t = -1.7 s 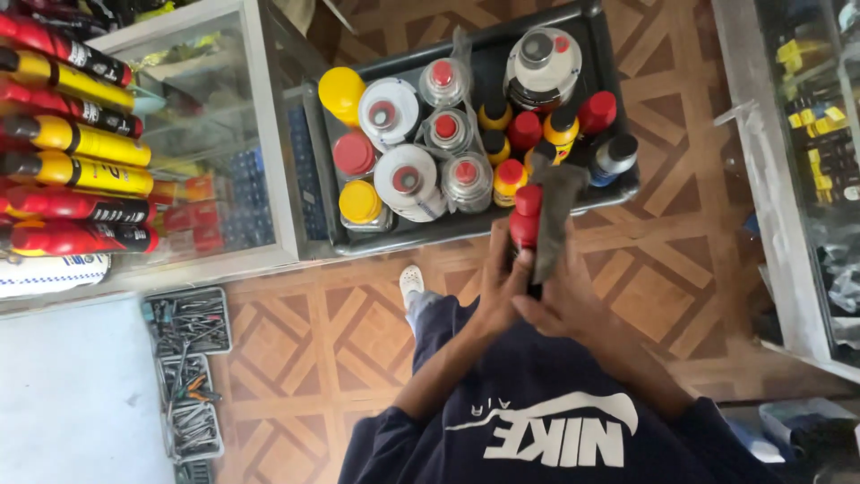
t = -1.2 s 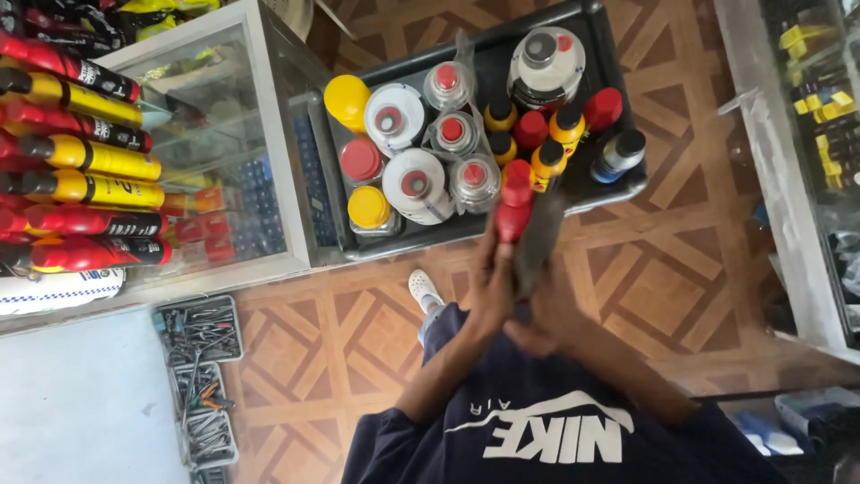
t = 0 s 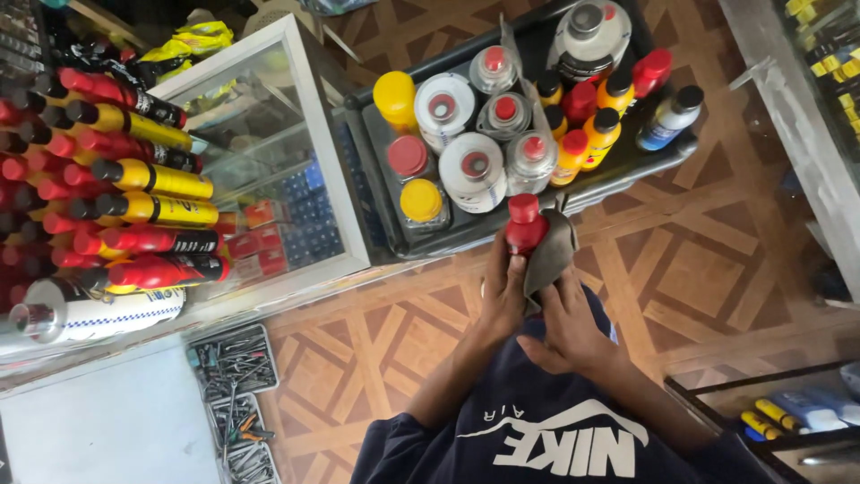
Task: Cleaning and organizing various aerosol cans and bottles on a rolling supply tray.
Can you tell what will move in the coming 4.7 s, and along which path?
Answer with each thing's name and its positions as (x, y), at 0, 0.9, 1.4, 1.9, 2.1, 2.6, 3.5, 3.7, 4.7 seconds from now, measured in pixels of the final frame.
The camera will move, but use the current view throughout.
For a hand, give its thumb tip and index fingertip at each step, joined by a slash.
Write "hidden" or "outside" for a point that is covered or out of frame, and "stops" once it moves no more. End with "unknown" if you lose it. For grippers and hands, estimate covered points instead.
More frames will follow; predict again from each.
red bottle with red cap and black label: (525, 234) (476, 246) (513, 239) (551, 213) (580, 208) (616, 204) (582, 210) (566, 215) (560, 205)
dark grey wiping cloth: (551, 253) (499, 259) (538, 273) (575, 248) (603, 228) (625, 230) (602, 231) (568, 261) (569, 247)
left hand: (523, 255)/(516, 216) (484, 271)/(471, 236) (511, 261)/(506, 225) (554, 236)/(548, 195) (588, 237)/(581, 197) (613, 231)/(615, 200) (570, 237)/(569, 201) (551, 230)/(549, 193) (548, 228)/(548, 199)
right hand: (516, 343)/(538, 271) (481, 347)/(487, 277) (536, 309)/(534, 289) (556, 292)/(556, 249) (583, 270)/(576, 208) (617, 263)/(619, 214) (574, 250)/(587, 206) (566, 254)/(563, 234) (551, 266)/(560, 233)

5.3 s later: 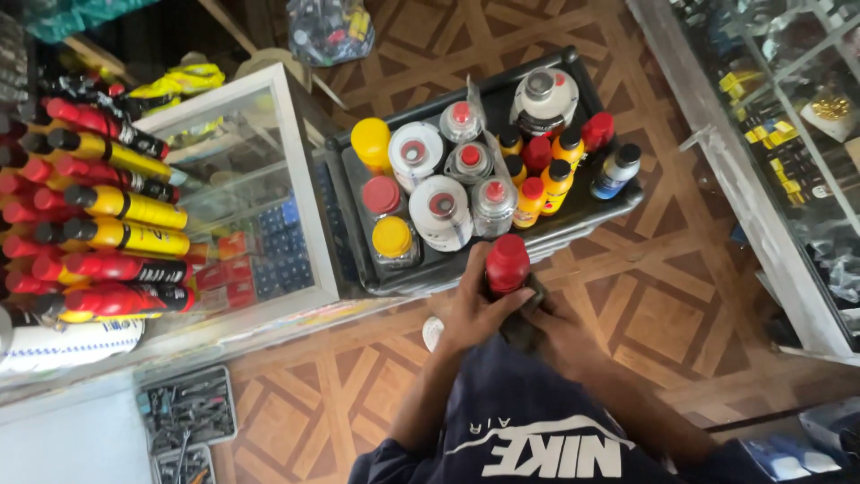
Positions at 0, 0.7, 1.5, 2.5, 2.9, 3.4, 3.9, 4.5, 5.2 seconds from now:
red bottle with red cap and black label: (507, 269) (527, 279) (601, 218) (584, 176) stops
dark grey wiping cloth: (524, 315) (549, 246) (626, 218) (599, 166) (576, 122) (570, 131) (602, 83) (633, 241) (556, 230)
yellow bottle with black cap: (567, 148) (567, 148) (567, 148) (567, 148) (567, 148) (563, 144) (579, 118) (580, 260) (533, 246)
left hand: (537, 295)/(514, 249) (548, 314)/(531, 265) (576, 279)/(566, 226) (525, 304)/(522, 280) (527, 301)/(528, 280) (498, 309)/(499, 294) (491, 322)/(464, 321) (576, 295)/(574, 229) (518, 265)/(522, 234)
right hand: (522, 308)/(516, 297) (539, 267)/(538, 255) (608, 239)/(627, 215) (598, 185)/(601, 171) (583, 138)/(585, 117) (579, 144)/(578, 120) (605, 96)/(613, 76) (616, 254)/(635, 234) (520, 301)/(536, 228)

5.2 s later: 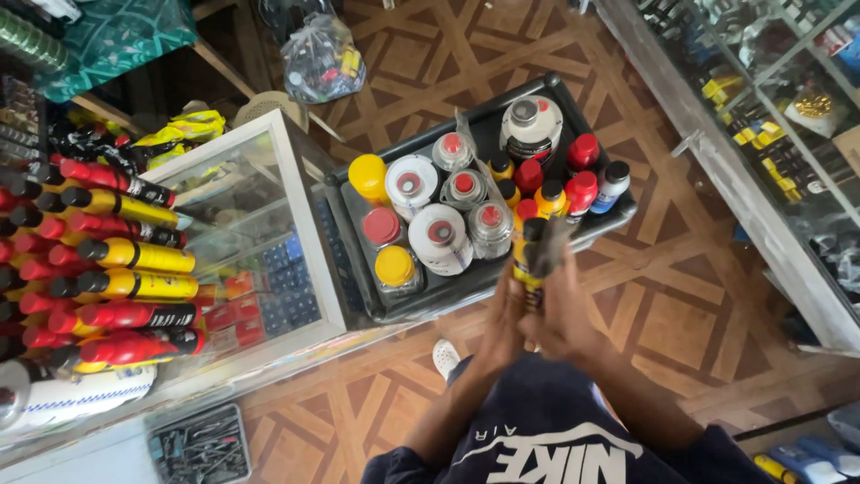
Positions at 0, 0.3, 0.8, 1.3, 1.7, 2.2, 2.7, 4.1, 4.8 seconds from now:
dark grey wiping cloth: (551, 246) (542, 291) (536, 299) (513, 309) (514, 302) (526, 290) (517, 270) (527, 310) (534, 291)
yellow bottle with black cap: (531, 262) (526, 275) (514, 272) (498, 268) (487, 271) (497, 268) (497, 268) (530, 349) (526, 305)
left hand: (518, 282)/(520, 252) (525, 288)/(516, 251) (524, 294)/(507, 253) (492, 283)/(490, 254) (496, 288)/(480, 257) (514, 292)/(488, 253) (509, 286)/(492, 254) (543, 378)/(549, 353) (536, 329)/(519, 287)
right hand: (524, 317)/(531, 245) (511, 348)/(524, 291) (517, 359)/(511, 295) (505, 376)/(505, 309) (499, 376)/(504, 306) (512, 373)/(514, 301) (512, 350)/(520, 274) (524, 366)/(516, 314) (513, 324)/(524, 296)

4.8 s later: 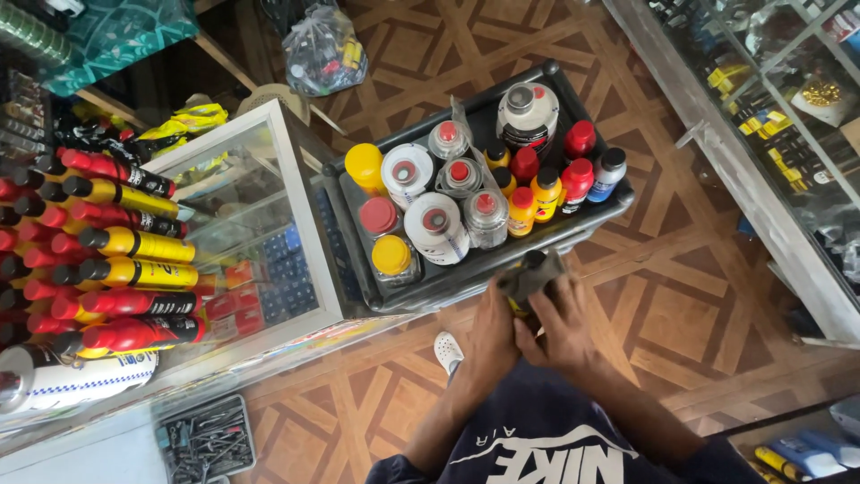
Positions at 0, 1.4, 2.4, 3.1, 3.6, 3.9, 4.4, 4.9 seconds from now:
dark grey wiping cloth: (531, 281) (558, 274) (610, 111) (556, 117) (547, 155) (547, 152) (604, 129) (541, 181)
yellow bottle with black cap: (524, 296) (523, 301) (569, 135) (552, 137) (546, 163) (547, 159) (550, 151) (550, 151)
left hand: (534, 320)/(516, 278) (544, 339)/(531, 291) (574, 169)/(574, 110) (539, 158)/(536, 108) (518, 175)/(514, 136) (507, 185)/(500, 150) (487, 224)/(480, 194) (480, 350)/(451, 331)
right hand: (510, 315)/(521, 287) (545, 284)/(551, 259) (602, 124)/(598, 88) (572, 136)/(552, 105) (559, 168)/(558, 145) (554, 168)/(551, 144) (588, 135)/(587, 117) (555, 193)/(537, 166)

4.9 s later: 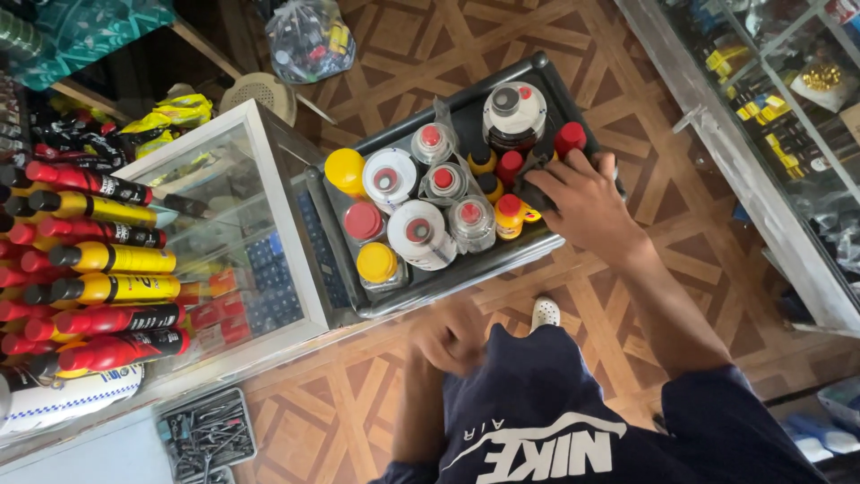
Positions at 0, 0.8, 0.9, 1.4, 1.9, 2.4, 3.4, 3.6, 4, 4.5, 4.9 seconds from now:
dark grey wiping cloth: (533, 188) (592, 234) (570, 277) (554, 296) hidden hidden (517, 279) (526, 251) (514, 277) (522, 235) (517, 253)
yellow bottle with black cap: (532, 206) (556, 223) (545, 270) (520, 356) (537, 356) (534, 328) (490, 271) (502, 269) (492, 263) (503, 280) (490, 263)
left hand: (471, 369)/(442, 349) (557, 297)/(528, 240) (568, 303)/(526, 238) (509, 359)/(513, 339) (526, 352)/(529, 345) (541, 363)/(549, 311) (491, 278)/(488, 255) (508, 282)/(499, 254) (477, 274)/(479, 246) (485, 275)/(498, 245) (498, 275)/(495, 249)
right hand: (549, 201)/(529, 174) (588, 237)/(591, 222) (564, 290)/(566, 266) (542, 286)/(532, 284) (561, 295)/(560, 295) (624, 347)/(633, 345) (521, 313)/(516, 278) (500, 295)/(503, 248) (494, 347)/(503, 276) (500, 314)/(516, 229) (487, 309)/(497, 257)

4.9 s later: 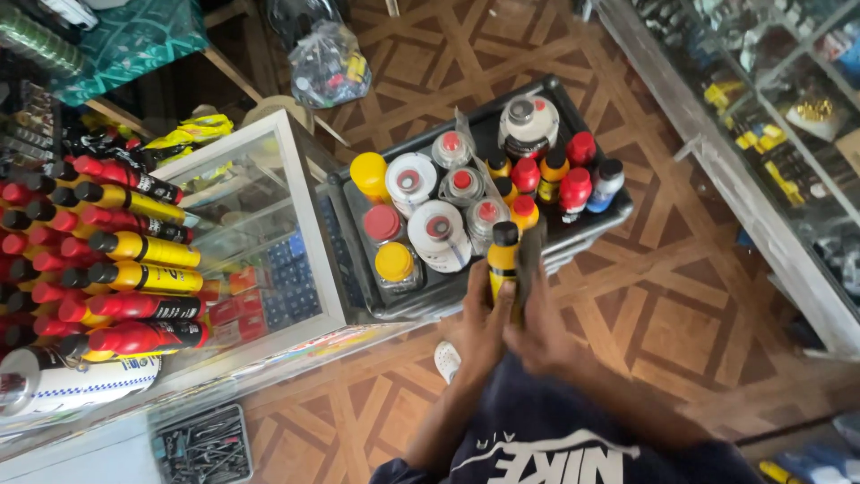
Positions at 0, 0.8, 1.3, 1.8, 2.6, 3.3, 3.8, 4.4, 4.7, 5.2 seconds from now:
dark grey wiping cloth: (529, 262) (506, 299) (538, 282) (536, 271) (508, 289) (534, 325) (517, 281) (518, 277) (535, 293) (527, 296)
yellow bottle with black cap: (504, 269) (499, 264) (515, 268) (511, 268) (478, 272) (496, 316) (520, 335) (501, 298) (518, 312) (498, 293)
left hand: (512, 281)/(508, 257) (492, 282)/(487, 252) (517, 289)/(501, 253) (518, 288)/(495, 249) (502, 290)/(481, 265) (488, 338)/(505, 300) (515, 340)/(526, 336) (512, 320)/(499, 269) (540, 337)/(518, 294) (521, 315)/(496, 275)
right hand: (499, 316)/(509, 266) (497, 361)/(516, 278) (509, 334)/(530, 258) (509, 323)/(529, 246) (499, 359)/(494, 290) (500, 337)/(504, 329) (515, 341)/(513, 286) (502, 325)/(508, 286) (524, 305)/(517, 282) (511, 301)/(510, 294)

